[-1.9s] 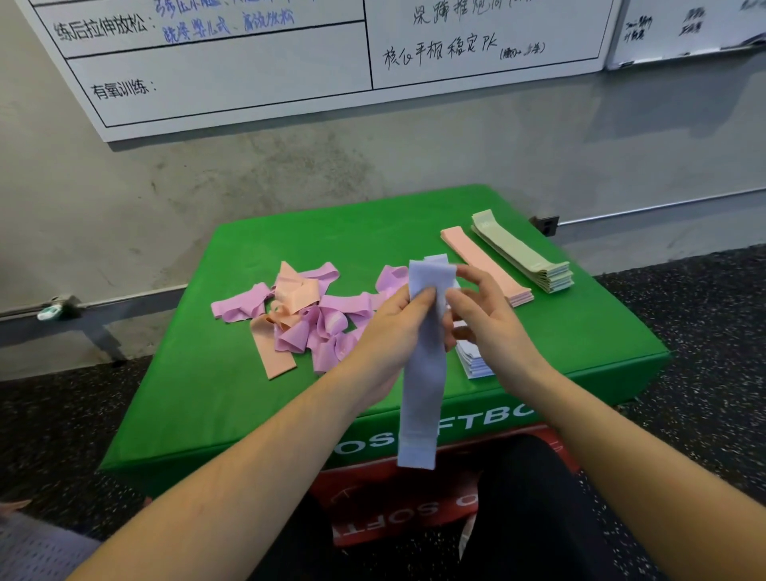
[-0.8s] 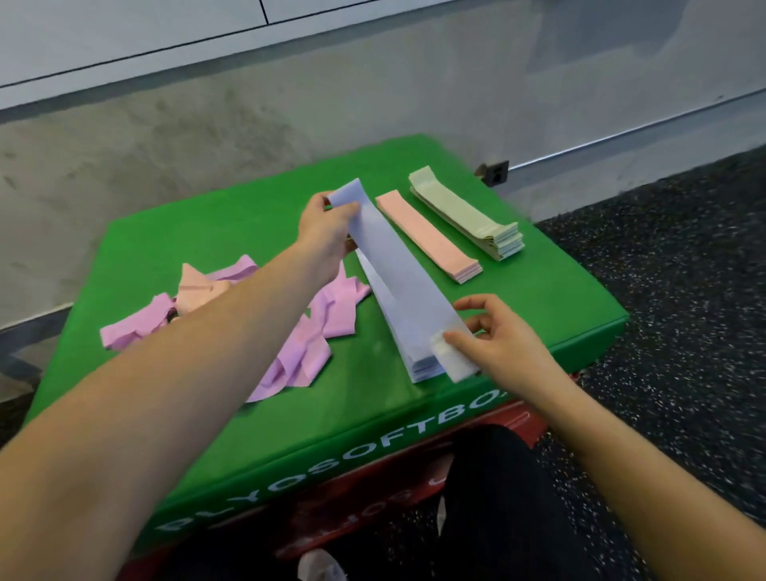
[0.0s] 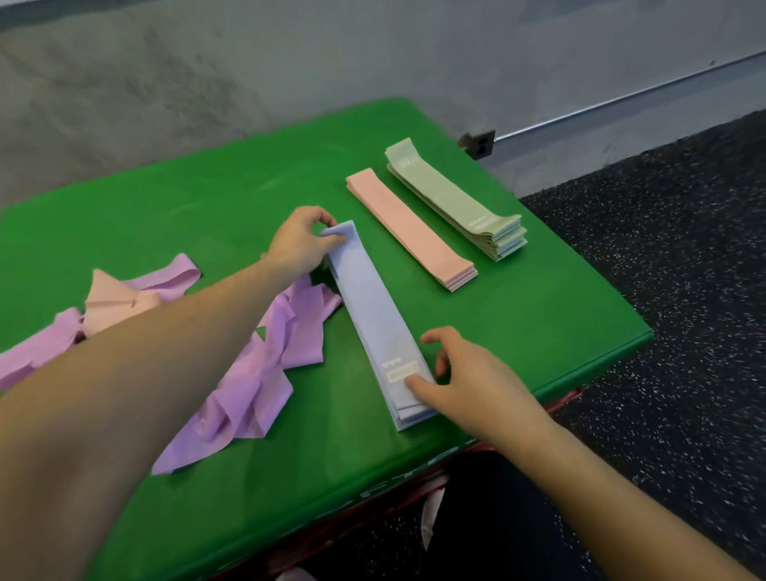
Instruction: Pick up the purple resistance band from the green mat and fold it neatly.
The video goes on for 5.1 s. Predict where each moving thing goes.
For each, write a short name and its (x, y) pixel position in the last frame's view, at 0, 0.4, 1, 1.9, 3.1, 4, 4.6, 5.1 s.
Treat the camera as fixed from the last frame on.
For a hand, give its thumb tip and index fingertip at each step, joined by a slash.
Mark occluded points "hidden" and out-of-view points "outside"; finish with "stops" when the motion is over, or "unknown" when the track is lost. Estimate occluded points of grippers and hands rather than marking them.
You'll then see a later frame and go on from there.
stack of light blue resistance bands: (378, 329) (378, 329) (365, 320) (309, 384) (296, 418) (318, 413) (304, 414) (344, 318)
left hand: (344, 234)/(334, 229) (354, 251)/(349, 225) (336, 245)/(329, 230) (172, 492)/(195, 421) (217, 496)/(208, 460) (202, 504)/(204, 467) (170, 483)/(155, 444) (229, 277)/(211, 237)
right hand: (406, 375)/(419, 334) (400, 374)/(420, 359) (396, 396)/(418, 362) (403, 388)/(364, 354) (292, 483)/(289, 411) (409, 420)/(397, 387) (429, 416)/(411, 386) (449, 374)/(441, 323)

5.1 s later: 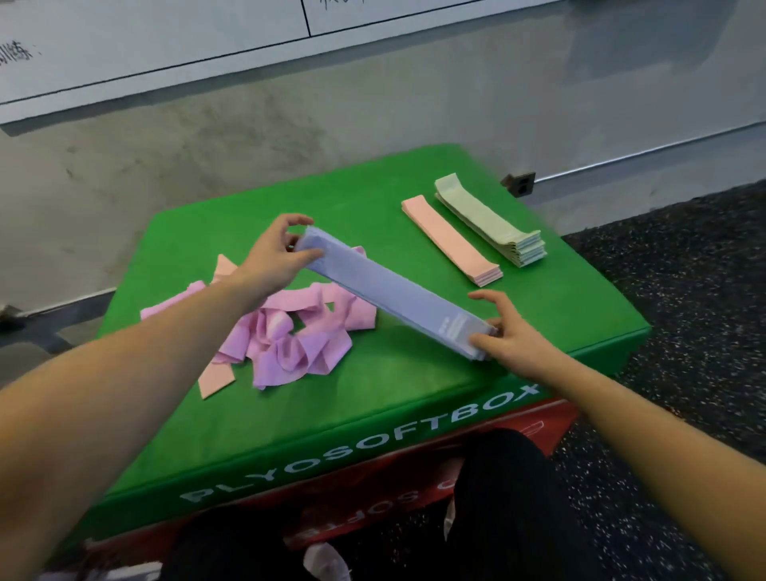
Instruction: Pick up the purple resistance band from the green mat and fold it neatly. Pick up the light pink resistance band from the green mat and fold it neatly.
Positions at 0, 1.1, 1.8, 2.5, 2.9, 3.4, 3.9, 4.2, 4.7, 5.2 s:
stack of light blue resistance bands: (395, 294) (411, 249) (392, 243) stops
light pink resistance band: (224, 267) (224, 267) (224, 267) (224, 267) (217, 285) (206, 307) (291, 305) (292, 289) (338, 316) (384, 326)
left hand: (321, 254)/(313, 226) (389, 211)/(389, 198) (330, 236)/(337, 228) (214, 365)/(205, 340) (215, 368)/(213, 365) (216, 372)/(194, 340) (257, 344)/(259, 331) (239, 324)/(235, 299) (254, 354)/(274, 327) (352, 383)/(335, 343)
right hand: (471, 337)/(467, 297) (433, 274)/(435, 267) (398, 302)/(395, 285) (220, 343)/(209, 335) (204, 310)/(199, 296) (217, 340)/(224, 337) (273, 271)/(284, 275) (326, 273)/(319, 272) (374, 295)/(384, 319) (423, 275)/(419, 288)

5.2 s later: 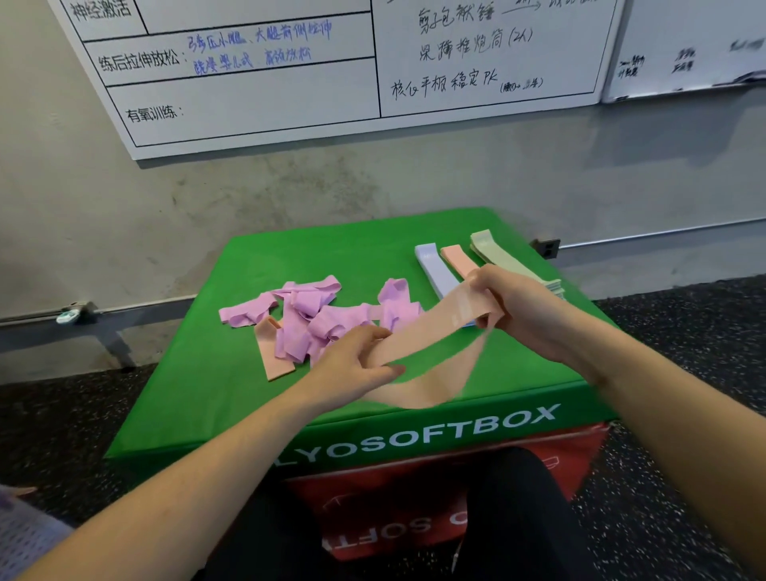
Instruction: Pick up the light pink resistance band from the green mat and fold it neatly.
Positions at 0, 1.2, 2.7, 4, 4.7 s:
light pink resistance band: (431, 328) (484, 354) (491, 264) (478, 285) (479, 280)
left hand: (404, 365)/(393, 335) (497, 308)/(481, 310) (470, 210)/(469, 201) (452, 245)/(453, 236) (407, 272)/(406, 271)
right hand: (469, 284)/(465, 293) (502, 290)/(506, 279) (519, 312)/(517, 302) (504, 301)/(502, 303) (452, 300)/(449, 298)

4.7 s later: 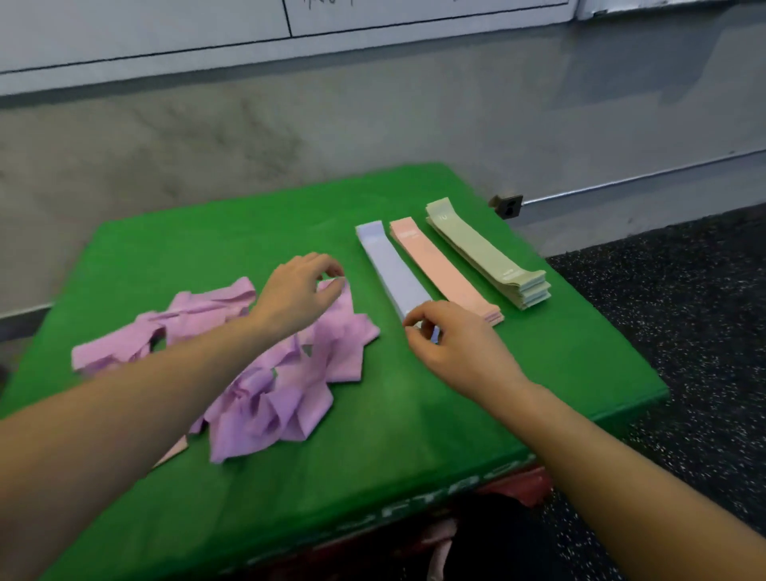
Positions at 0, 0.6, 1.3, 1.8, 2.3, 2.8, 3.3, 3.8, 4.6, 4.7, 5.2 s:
light pink resistance band: (174, 450) (174, 450) (167, 409) (129, 405) (250, 415) (316, 433) (300, 446) (294, 476) (337, 511) (340, 497) (398, 370)
left hand: (341, 279)/(341, 275) (128, 440)/(135, 412) (117, 453)/(120, 437) (101, 459)/(91, 434) (188, 484)/(146, 435) (302, 485)/(301, 482) (245, 416)/(242, 426) (243, 395)/(236, 417) (324, 381)/(345, 380) (332, 374)/(349, 378) (349, 282)/(369, 276)
right hand: (408, 330)/(403, 324) (161, 431)/(150, 419) (138, 384)/(137, 383) (125, 387)/(123, 395) (262, 355)/(246, 371) (306, 388)/(293, 404) (307, 444)/(316, 440) (334, 417)/(305, 424) (340, 390)/(341, 403) (351, 390)/(363, 378) (414, 396)/(416, 392)

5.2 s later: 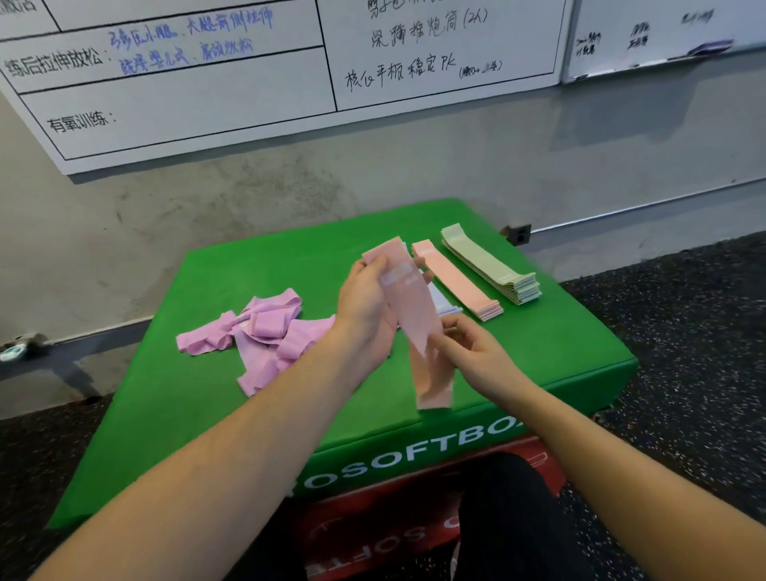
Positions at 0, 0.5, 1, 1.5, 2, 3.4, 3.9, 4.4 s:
light pink resistance band: (415, 314) (447, 296) (457, 257) (451, 269) (453, 281) stops
purple resistance band: (369, 315) (369, 315) (369, 315) (369, 315) (369, 315) (368, 320) (355, 311) (367, 336)
left hand: (385, 259)/(397, 256) (408, 224)/(405, 222) (416, 209)/(416, 204) (417, 223)/(418, 211) (421, 238)/(427, 236) (316, 338)/(308, 346) (303, 350)/(332, 345) (360, 323)/(386, 357)
right hand: (427, 336)/(429, 335) (469, 329)/(472, 328) (499, 298)/(495, 292) (484, 295)/(477, 294) (475, 301)/(479, 303) (371, 330)/(368, 321) (367, 316)/(364, 317) (369, 333)/(363, 329)

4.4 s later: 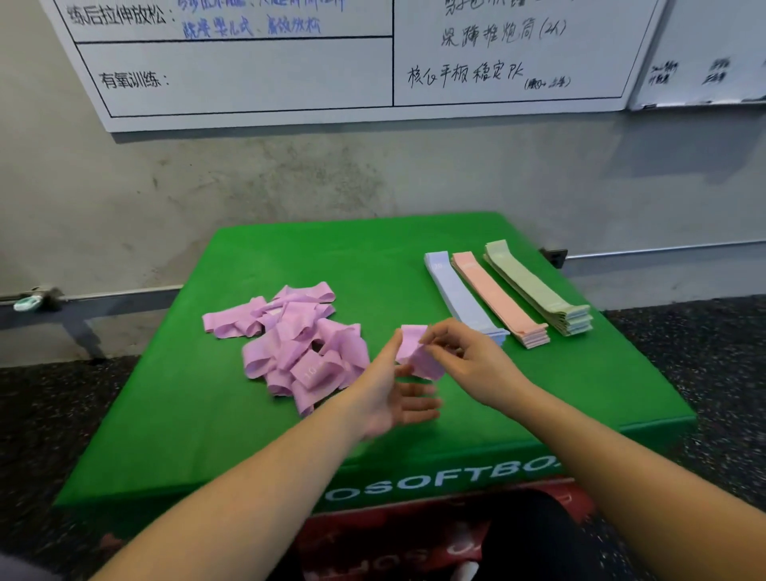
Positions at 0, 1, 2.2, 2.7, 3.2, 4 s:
purple resistance band: (418, 351) (427, 421) (479, 482) (432, 508) (465, 433) (424, 352)
left hand: (410, 335)/(430, 374) (436, 408)/(453, 363) (449, 415)/(450, 408) (459, 411)/(448, 410) (451, 359)/(459, 364) (415, 281)/(417, 287)
right hand: (423, 349)/(420, 345) (466, 353)/(467, 332) (488, 394)/(476, 388) (485, 406)/(475, 391) (471, 399)/(468, 369) (442, 399)/(440, 360)

